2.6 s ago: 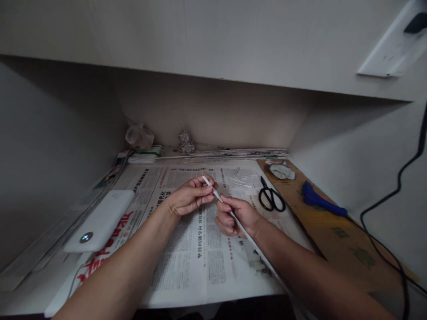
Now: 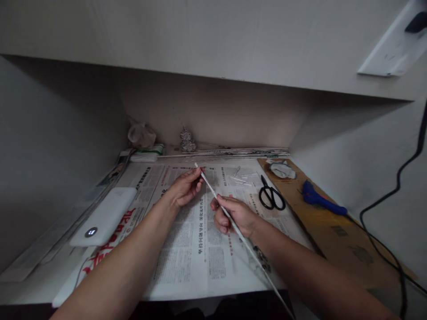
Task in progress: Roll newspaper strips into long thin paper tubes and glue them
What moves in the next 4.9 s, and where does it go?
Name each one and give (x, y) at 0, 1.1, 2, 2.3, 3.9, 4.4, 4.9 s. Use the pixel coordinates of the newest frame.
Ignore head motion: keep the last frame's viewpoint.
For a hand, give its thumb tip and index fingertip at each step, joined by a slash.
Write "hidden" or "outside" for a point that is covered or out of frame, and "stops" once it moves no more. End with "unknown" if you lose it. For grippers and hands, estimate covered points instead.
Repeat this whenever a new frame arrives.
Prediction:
long thin rolled paper tube: (237, 230) (236, 230) (241, 217) (223, 183) hidden hidden hidden
left hand: (201, 170)/(202, 172) (211, 178)/(213, 179) (181, 165)/(183, 161) (185, 168)/(186, 163) (157, 149)/(157, 145) unknown
right hand: (218, 195)/(213, 208) (217, 193)/(212, 207) (233, 188)/(234, 197) (260, 160)/(258, 165) (213, 184)/(211, 187) stops

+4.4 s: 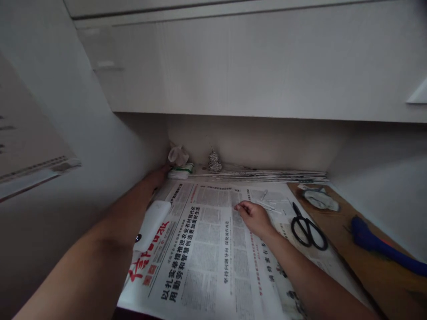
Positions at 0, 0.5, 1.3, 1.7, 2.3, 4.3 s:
long newspaper strip: hidden hidden (218, 201) (226, 190) (237, 217) (241, 194)
right hand: (238, 207)/(237, 211) (238, 207)/(236, 210) (238, 207)/(236, 208) (239, 207)/(236, 206) (239, 207)/(236, 211) (253, 206)/(255, 216)

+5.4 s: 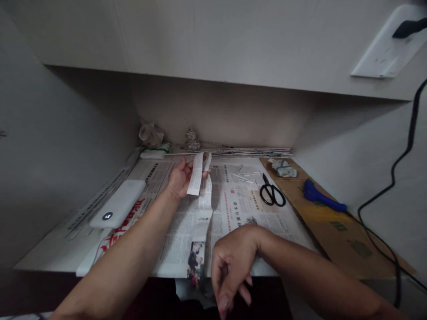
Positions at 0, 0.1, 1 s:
right hand: (225, 317)/(229, 318) (223, 299)/(230, 300) (223, 275)/(205, 280)

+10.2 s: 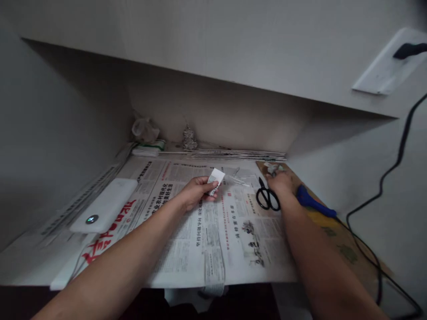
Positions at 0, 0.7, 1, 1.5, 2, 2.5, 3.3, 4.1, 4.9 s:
left hand: (220, 184)/(219, 186) (220, 183)/(219, 186) (221, 184)/(221, 185) (220, 186)/(222, 183) (222, 188)/(229, 190) stops

